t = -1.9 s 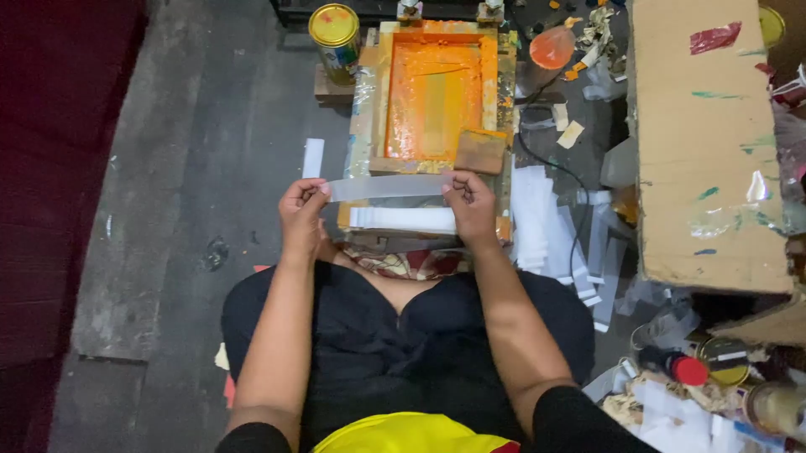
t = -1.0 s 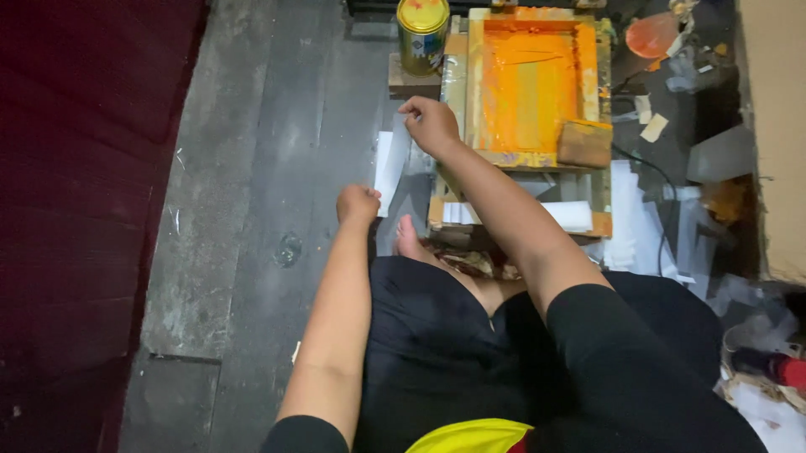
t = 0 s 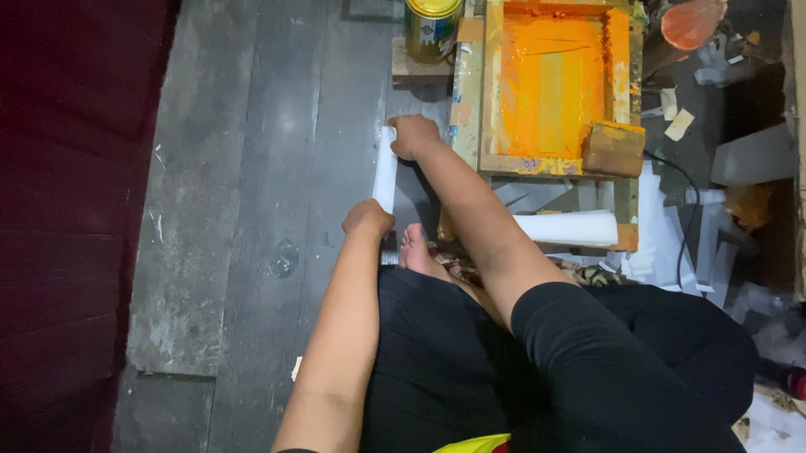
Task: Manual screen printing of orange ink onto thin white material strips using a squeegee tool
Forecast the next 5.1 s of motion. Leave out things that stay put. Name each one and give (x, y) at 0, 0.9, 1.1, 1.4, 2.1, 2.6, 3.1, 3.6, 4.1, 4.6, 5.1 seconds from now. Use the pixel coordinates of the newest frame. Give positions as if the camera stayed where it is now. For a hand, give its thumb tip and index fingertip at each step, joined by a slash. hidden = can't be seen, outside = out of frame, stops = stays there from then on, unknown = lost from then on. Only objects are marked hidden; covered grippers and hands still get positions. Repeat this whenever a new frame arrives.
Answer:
translucent white strip: (385, 170) (405, 191) stops
stack of white strips: (554, 229) (554, 229) (569, 249) (549, 245) (530, 241) (531, 240) (529, 240) (532, 241) stops
left hand: (385, 223)/(376, 218) (483, 209)/(471, 189) (520, 257)/(515, 214) (527, 268)/(526, 215) (510, 259)/(510, 221) (506, 255)/(507, 226) (503, 255)/(505, 226) (506, 256)/(506, 227) (509, 256)/(510, 226) (510, 253)/(512, 224) (507, 250)/(513, 220)
right hand: (397, 142)/(391, 124) (596, 239)/(593, 213) (625, 237)/(627, 207) (564, 262)/(561, 215) (562, 252)/(552, 226) (566, 253)/(554, 225) stops

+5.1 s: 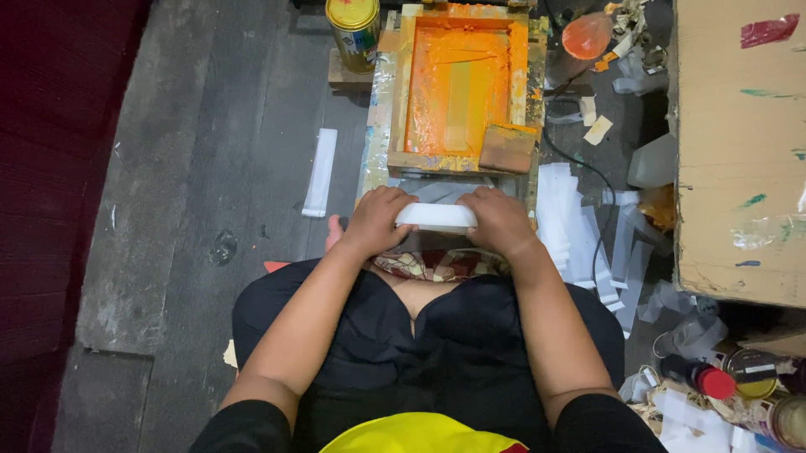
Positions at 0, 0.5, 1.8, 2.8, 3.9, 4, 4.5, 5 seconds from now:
translucent white strip: hidden hidden hidden (439, 213) (447, 188) (447, 180) (452, 184) (473, 200)
left hand: (412, 228)/(417, 200) (411, 222)/(415, 196) (419, 229)/(415, 202) (424, 223)/(419, 198) (386, 187)/(383, 176) (376, 180)/(375, 171) (379, 182)/(376, 176) (415, 202)/(408, 186)
right hand: (470, 231)/(464, 204) (468, 229)/(463, 202) (465, 230)/(462, 205) (462, 230)/(460, 202) (497, 197)/(497, 170) (500, 188)/(506, 160) (466, 191)/(460, 164) (436, 197)/(429, 185)

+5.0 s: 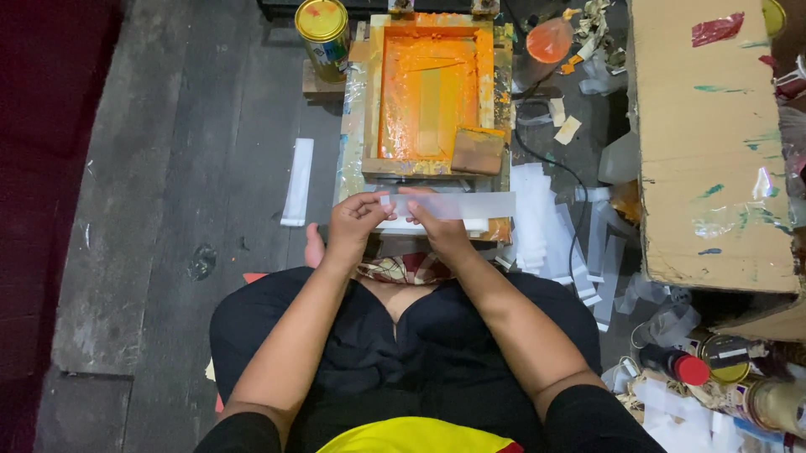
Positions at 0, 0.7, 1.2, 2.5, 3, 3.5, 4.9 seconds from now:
translucent white strip: (450, 205) (401, 189) (379, 184) (359, 208) (338, 223) (343, 222) (402, 183)
left hand: (393, 209)/(385, 194) (342, 184)/(336, 174) (320, 178)/(313, 169) (384, 207)/(391, 187) (402, 219)/(408, 214) (399, 214)/(399, 208) (341, 183)/(349, 183)
right hand: (412, 204)/(406, 192) (433, 186)/(429, 178) (438, 183)/(434, 173) (429, 198)/(424, 184) (400, 220)/(395, 204) (411, 216)/(402, 201) (468, 180)/(466, 170)

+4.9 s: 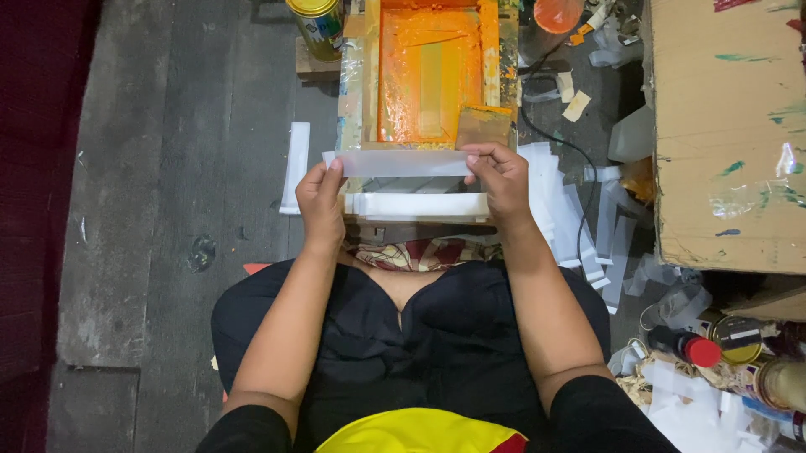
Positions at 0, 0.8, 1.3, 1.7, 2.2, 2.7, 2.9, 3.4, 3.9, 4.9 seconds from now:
translucent white strip: (401, 162) (409, 154) (416, 155) (422, 156) (438, 170) (469, 210) (465, 208) (431, 185) (394, 171) (388, 160)
left hand: (335, 164)/(345, 163) (343, 169)/(343, 157) (334, 170)/(348, 159) (357, 170)/(352, 162) (370, 178)/(361, 174) (404, 210)/(385, 199) (406, 210)/(388, 202) (366, 180)/(351, 179) (334, 168)/(315, 166) (325, 168)/(341, 140)
right hand: (470, 157)/(467, 147) (474, 156)/(471, 145) (480, 150)/(475, 145) (474, 151)/(487, 135) (443, 175)/(438, 149) (413, 201)/(397, 184) (416, 200)/(395, 190) (440, 180)/(415, 176) (460, 163)/(434, 162) (456, 160)/(454, 150)

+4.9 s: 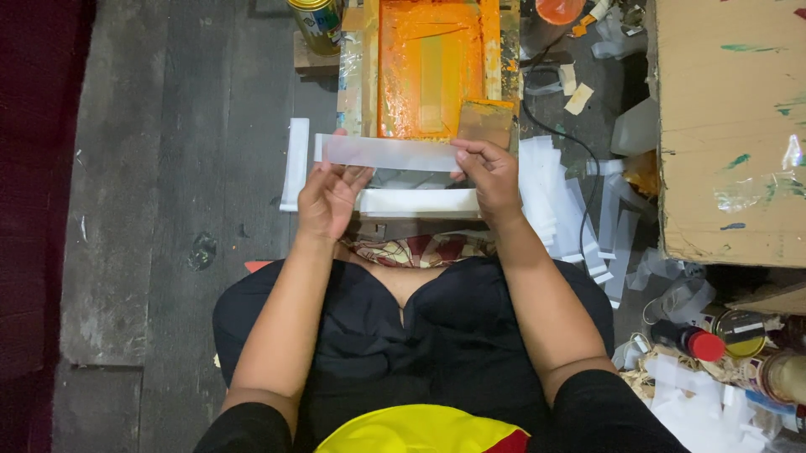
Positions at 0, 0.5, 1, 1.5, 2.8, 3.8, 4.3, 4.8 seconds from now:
translucent white strip: (389, 154) (365, 190) (375, 197) (376, 188) (432, 161) (450, 163) (458, 175) (447, 207)
left hand: (325, 163)/(340, 133) (387, 189)/(404, 163) (397, 199)/(398, 190) (389, 185)/(386, 185) (377, 172)/(396, 175) (403, 204)/(400, 166) (422, 241)/(432, 198) (450, 268)/(462, 228)
right hand: (459, 152)/(456, 142) (407, 195)/(402, 175) (409, 201)/(401, 182) (446, 181)/(440, 165) (489, 156)/(485, 157) (495, 138)/(496, 141) (483, 137)/(484, 145) (453, 152)/(457, 155)

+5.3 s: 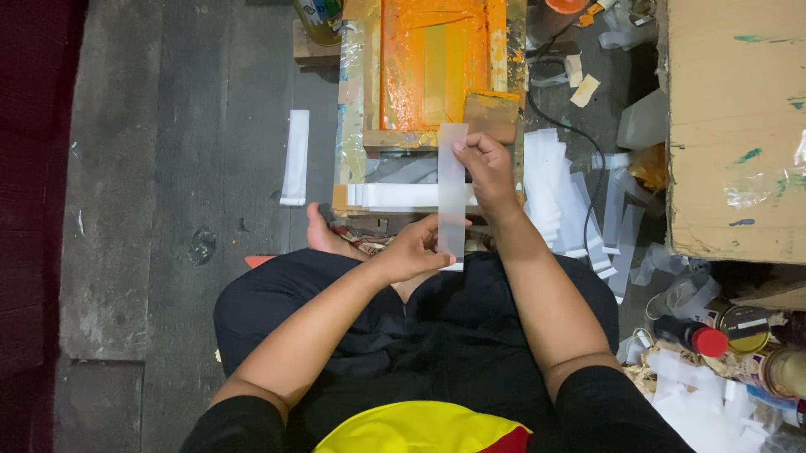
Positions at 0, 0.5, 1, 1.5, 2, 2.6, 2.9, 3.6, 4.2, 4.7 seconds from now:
wooden printing screen with orange ink: (435, 63) (435, 63) (435, 63) (435, 63) (435, 63) (435, 63) (435, 63) (435, 63) (440, 55) (441, 48)
wooden squeegee: (491, 115) (491, 115) (491, 115) (491, 115) (491, 115) (491, 115) (491, 115) (491, 115) (501, 109) (509, 93)
left hand: (454, 261)/(464, 229) (453, 255)/(459, 234) (447, 250)/(453, 234) (447, 250)/(452, 236) (447, 251)/(452, 234) (450, 249)/(455, 233) (452, 248)/(454, 235) stops
right hand: (458, 143)/(460, 149) (459, 142)/(455, 139) (461, 146)/(464, 138) (464, 150)/(473, 146) (465, 152)/(471, 144) (480, 149)/(481, 123) (478, 152)/(481, 123) (477, 150)/(481, 122) (477, 146)/(481, 122) (474, 125)/(494, 105)

